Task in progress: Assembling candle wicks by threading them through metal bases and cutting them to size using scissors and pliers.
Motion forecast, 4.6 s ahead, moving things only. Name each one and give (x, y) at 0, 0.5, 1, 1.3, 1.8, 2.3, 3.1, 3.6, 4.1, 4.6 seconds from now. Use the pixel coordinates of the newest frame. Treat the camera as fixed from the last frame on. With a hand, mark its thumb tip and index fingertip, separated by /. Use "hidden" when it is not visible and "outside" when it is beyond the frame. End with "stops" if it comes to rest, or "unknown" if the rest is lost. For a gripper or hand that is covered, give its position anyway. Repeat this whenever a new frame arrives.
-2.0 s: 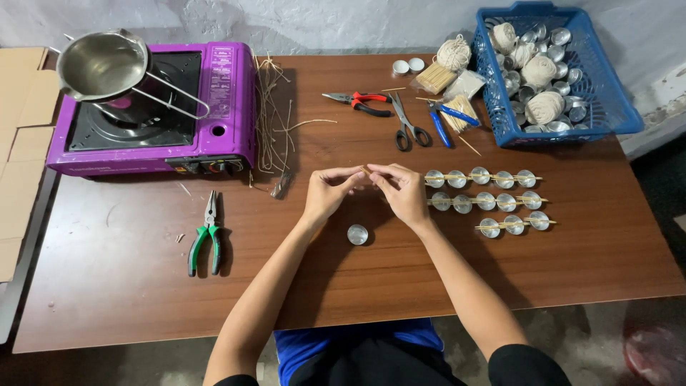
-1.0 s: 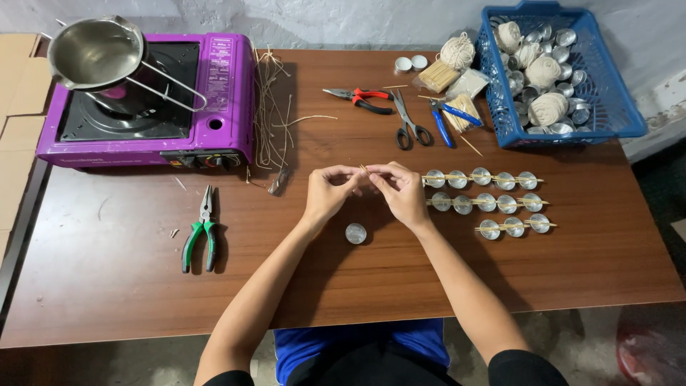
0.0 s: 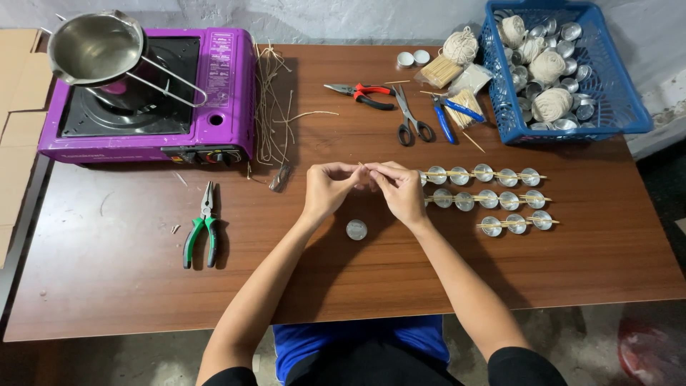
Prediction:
short candle wick with metal base: (362, 167) (362, 165) (362, 165) (361, 168) (363, 177) (364, 167) (356, 177) (361, 168) (363, 176) (353, 185)
left hand: (368, 171)/(366, 168) (365, 169)/(364, 170) (368, 171)/(365, 170) (366, 175)/(364, 177) (349, 170)/(345, 171) (358, 177)/(352, 178) (351, 173)/(347, 168) (360, 169)/(349, 177) (360, 177)/(350, 174) (353, 183)/(357, 174)
right hand: (371, 172)/(365, 164) (370, 172)/(364, 163) (373, 169)/(364, 162) (375, 171)/(363, 167) (372, 177)/(365, 175) (374, 168)/(369, 166) (363, 178)/(360, 178) (374, 171)/(367, 168) (373, 178)/(369, 179) (359, 185)/(355, 184)

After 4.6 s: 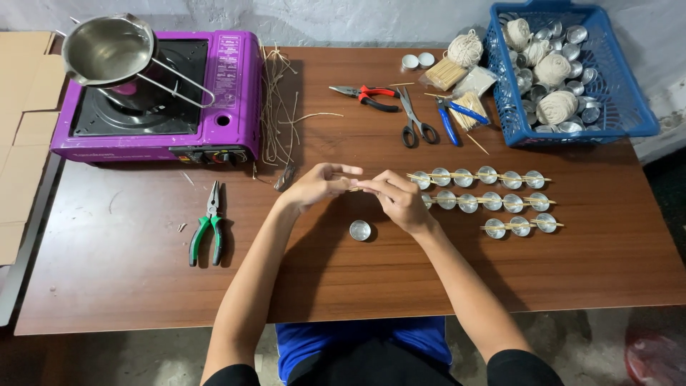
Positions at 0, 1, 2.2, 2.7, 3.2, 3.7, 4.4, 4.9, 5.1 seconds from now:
short candle wick with metal base: (357, 186) (371, 167) (367, 172) (368, 171) (369, 171) (367, 172) (362, 167) stops
left hand: (357, 184)/(361, 174) (368, 175)/(370, 168) (367, 171)/(365, 171) (367, 171)/(363, 170) (365, 171)/(365, 169) (368, 174)/(364, 170) (365, 167)/(366, 166) stops
right hand: (363, 185)/(358, 184) (380, 167)/(374, 165) (373, 174)/(369, 170) (373, 174)/(367, 172) (373, 174)/(372, 165) (368, 176)/(368, 167) (368, 177)/(365, 173) stops

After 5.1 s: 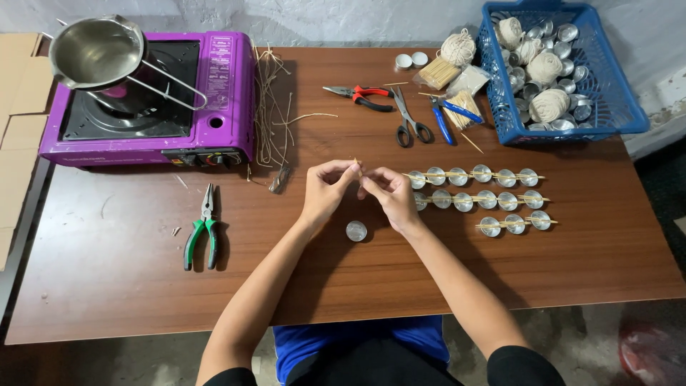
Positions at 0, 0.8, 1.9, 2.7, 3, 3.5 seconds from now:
short candle wick with metal base: (357, 166) (360, 171) (326, 149) (334, 147) stops
red and black needle-nose pliers: (360, 95) (360, 95) (354, 95) (358, 158) (356, 175) (355, 175)
left hand: (359, 166)/(363, 162) (359, 166)/(360, 166) (323, 152)/(325, 141) (330, 150)/(320, 139) stops
right hand: (360, 179)/(359, 175) (364, 182)/(371, 185) (355, 112)/(372, 99) (372, 172)/(382, 179) (365, 190)/(374, 191) (365, 191)/(372, 192)

